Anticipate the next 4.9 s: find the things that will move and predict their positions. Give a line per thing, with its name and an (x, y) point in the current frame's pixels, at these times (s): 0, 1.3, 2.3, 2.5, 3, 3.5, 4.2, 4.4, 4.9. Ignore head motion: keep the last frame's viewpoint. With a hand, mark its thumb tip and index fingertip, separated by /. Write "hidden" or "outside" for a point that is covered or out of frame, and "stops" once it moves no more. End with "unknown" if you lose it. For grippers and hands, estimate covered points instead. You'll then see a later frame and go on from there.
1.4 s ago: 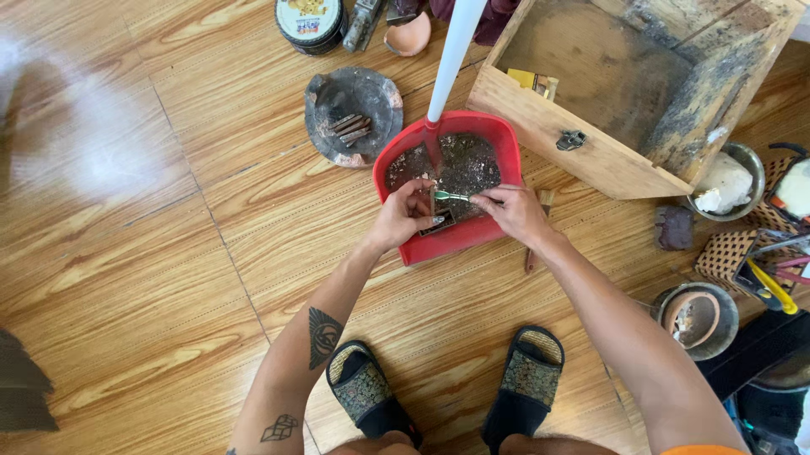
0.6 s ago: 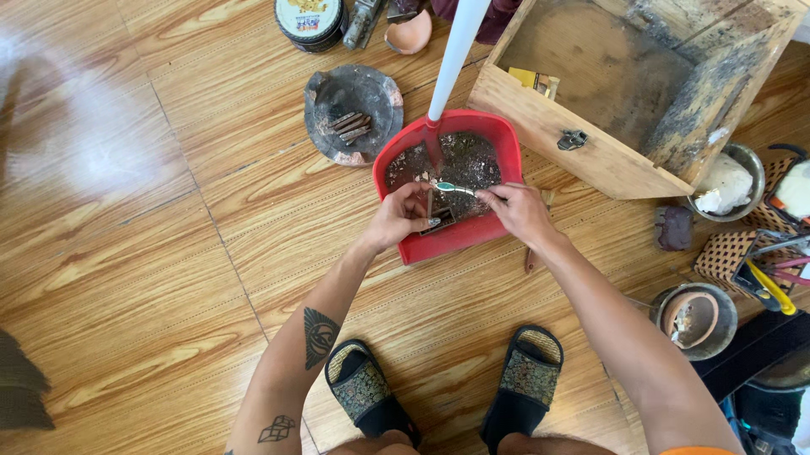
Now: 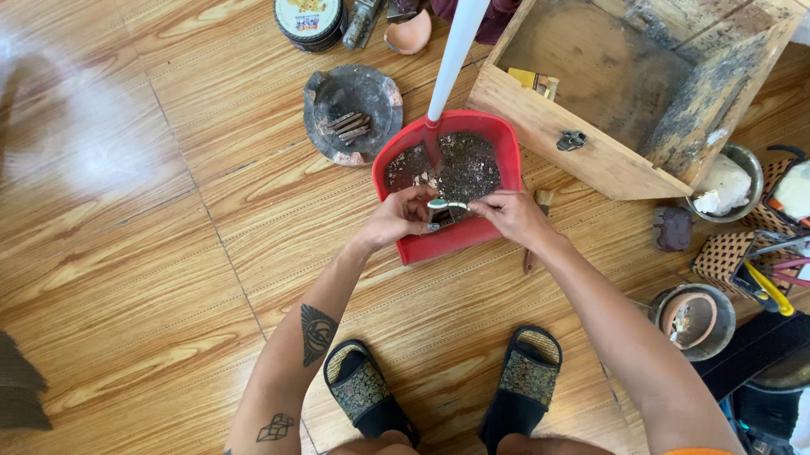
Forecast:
green and white toothbrush: (463, 205) (453, 215) (455, 213) (460, 206) (458, 209) (462, 199) (471, 192) (470, 185) (463, 200)
left hand: (432, 230)/(438, 192) (431, 230)/(439, 192) (433, 229)/(434, 188) (433, 224)/(432, 185) (436, 226)/(437, 184) (437, 228)/(441, 191) (433, 214)/(435, 189) stops
right hand: (470, 203)/(472, 212) (464, 210)/(464, 212) (466, 212)/(467, 213) (470, 206)/(473, 206) (468, 209)/(469, 211) (474, 198)/(476, 200) (481, 192)/(482, 198) (476, 196)/(479, 204) (473, 200)/(472, 203)

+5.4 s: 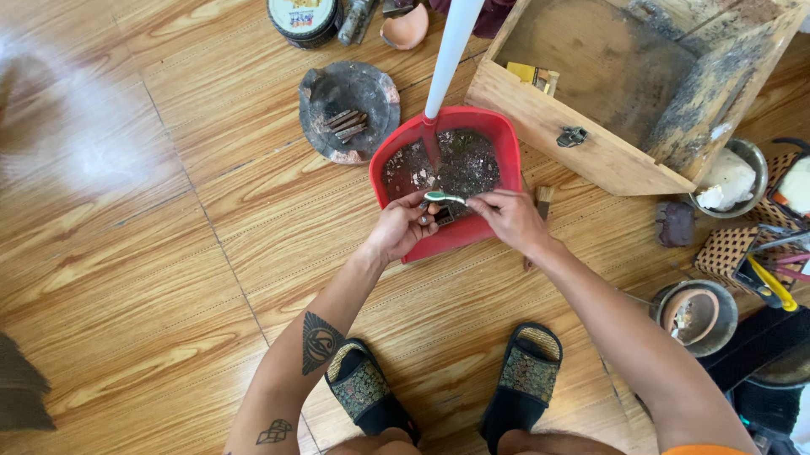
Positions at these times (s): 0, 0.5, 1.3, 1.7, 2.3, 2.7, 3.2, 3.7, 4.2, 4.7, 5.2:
green and white toothbrush: (461, 200) (460, 195) (470, 184) (457, 196) (458, 198) (471, 186) (468, 190) (470, 189) (471, 191) (480, 193) (482, 195)
small rusty metal rod: (427, 209) (432, 205) (432, 193) (423, 198) (428, 200) (436, 197) (436, 199) (426, 197) (341, 123) hidden hidden
left hand: (426, 210)/(436, 192) (428, 208)/(438, 196) (426, 204)/(436, 188) (427, 202)/(434, 185) (431, 204)/(438, 191) (437, 210)/(441, 196) (439, 209)/(441, 192) (430, 199)/(433, 196) (341, 133)/(337, 122) (346, 149)/(343, 134) (426, 229)/(420, 229)
right hand: (474, 198)/(472, 204) (469, 199)/(473, 203) (473, 194)/(472, 200) (472, 195)/(470, 200) (469, 199)/(469, 203) (475, 194)/(477, 196) (476, 198)/(477, 203) (479, 197)/(479, 204) (480, 196)/(483, 209) (488, 202)/(494, 220) (489, 201)/(495, 222)

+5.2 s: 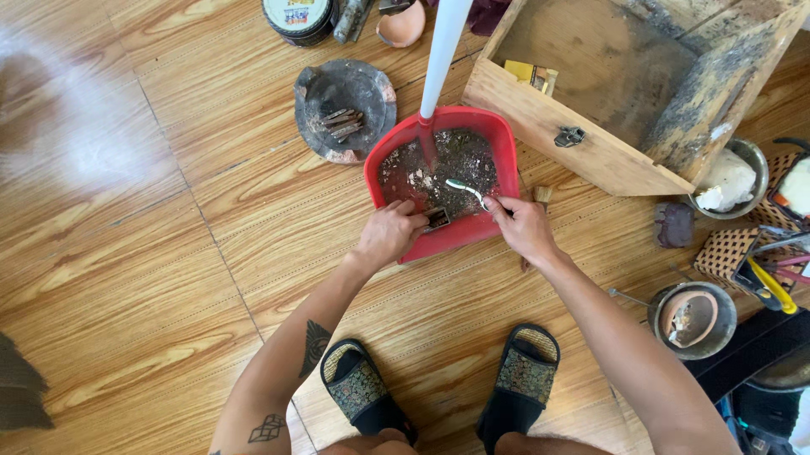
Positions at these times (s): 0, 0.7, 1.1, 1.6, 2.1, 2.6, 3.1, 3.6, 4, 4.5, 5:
green and white toothbrush: (478, 196) (466, 184) (466, 188) (457, 194) (462, 193) (462, 194) (456, 188) (461, 188) (462, 185) (463, 181) (465, 177)
small rusty metal rod: hidden (438, 218) (440, 210) (422, 194) (423, 193) (422, 190) (427, 184) (428, 185) (431, 181) (433, 182) (438, 177)
left hand: (423, 230)/(417, 230) (424, 203)/(428, 198) (449, 228)/(445, 197) (424, 205)/(423, 188) (423, 208)/(424, 190) (420, 201)/(422, 186) (428, 195)/(430, 185) (426, 195)/(426, 182) (431, 191)/(432, 179) (430, 197)/(430, 183) (435, 191)/(435, 178)
right hand: (486, 202)/(492, 223) (457, 210)/(460, 208) (443, 206)/(448, 204) (466, 210)/(463, 207) (470, 208)/(466, 203) (468, 210)/(464, 206) (461, 206)/(457, 202) (470, 202)/(466, 198) (468, 199)/(467, 195) (468, 198)/(464, 193) (470, 193)/(468, 186)

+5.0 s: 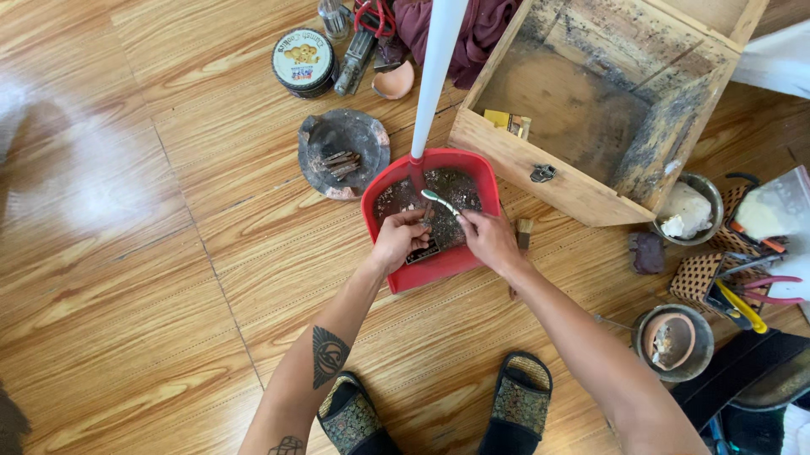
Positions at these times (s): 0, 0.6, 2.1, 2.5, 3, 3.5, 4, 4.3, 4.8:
green and white toothbrush: (452, 210) (452, 212) (456, 220) (453, 222) (452, 217) (449, 218) (440, 224) (447, 215) (450, 219)
small rusty metal rod: (428, 211) (427, 216) (423, 219) stops
right hand: (456, 224)/(454, 218) (457, 225)/(454, 221) (461, 236)/(458, 232) (459, 233)/(457, 225) (458, 231)/(454, 225) (458, 244)/(440, 222) stops

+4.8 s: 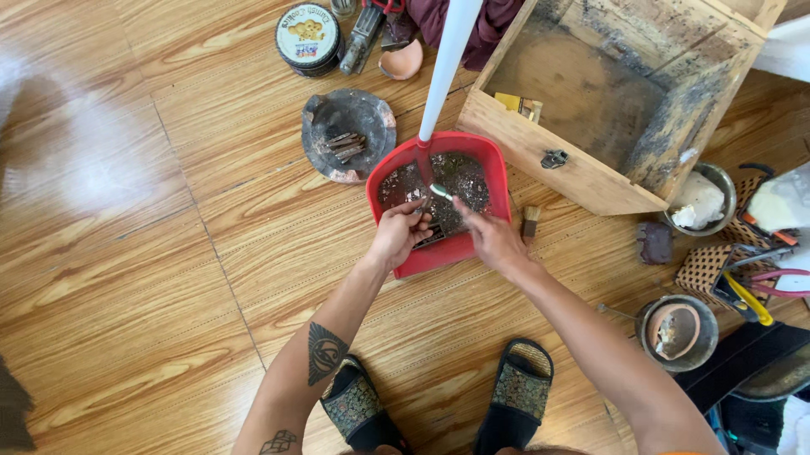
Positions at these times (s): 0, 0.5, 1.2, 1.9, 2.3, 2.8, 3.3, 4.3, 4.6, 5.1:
left hand: (419, 213)/(423, 201) (420, 210)/(426, 200) (418, 214)/(426, 203) (422, 214)/(430, 203) (421, 212)/(430, 200) (428, 219)/(433, 205) (431, 216)/(422, 206) (408, 198)/(416, 205) (417, 206)/(426, 214) (420, 209)/(427, 216)
right hand: (467, 229)/(447, 205) (466, 235)/(448, 215) (469, 231)/(452, 208) (473, 227)/(455, 207) (471, 242)/(456, 223) (469, 226)/(465, 199) (466, 224)/(465, 217) (457, 233)/(454, 223) stops

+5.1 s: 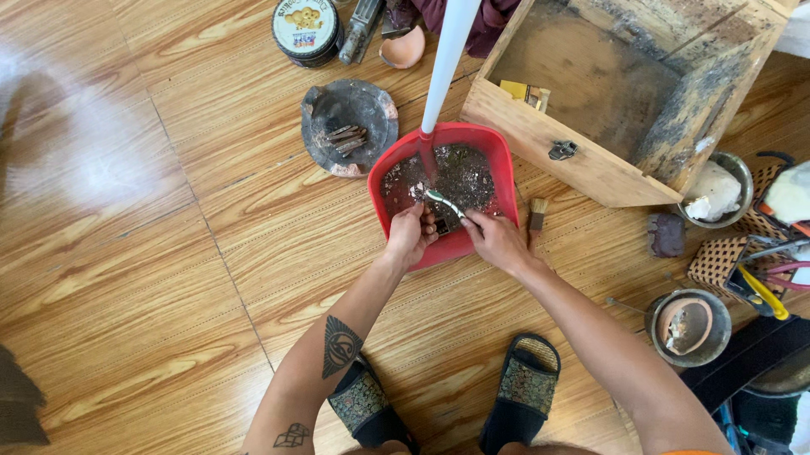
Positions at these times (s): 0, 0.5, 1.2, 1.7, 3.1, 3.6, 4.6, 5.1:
green and white toothbrush: (457, 210) (450, 210) (459, 200) (460, 202) (477, 209) (475, 209) (465, 204) (466, 203)
small rusty metal rod: (423, 203) (417, 202) (421, 206) (425, 200) (337, 143) hidden hidden hidden
left hand: (421, 204)/(429, 211) (416, 204)/(423, 211) (421, 204)/(426, 210) (421, 209)/(420, 212) (338, 157)/(329, 143) (435, 241)/(431, 234) (409, 190)/(415, 195) (419, 196)/(420, 189)
right hand: (465, 228)/(462, 218) (458, 225)/(456, 216) (466, 222)/(464, 214) (468, 223)/(467, 214) (480, 225)/(479, 219) (478, 228)/(478, 220) (472, 221)/(470, 214) (472, 217)/(470, 211)

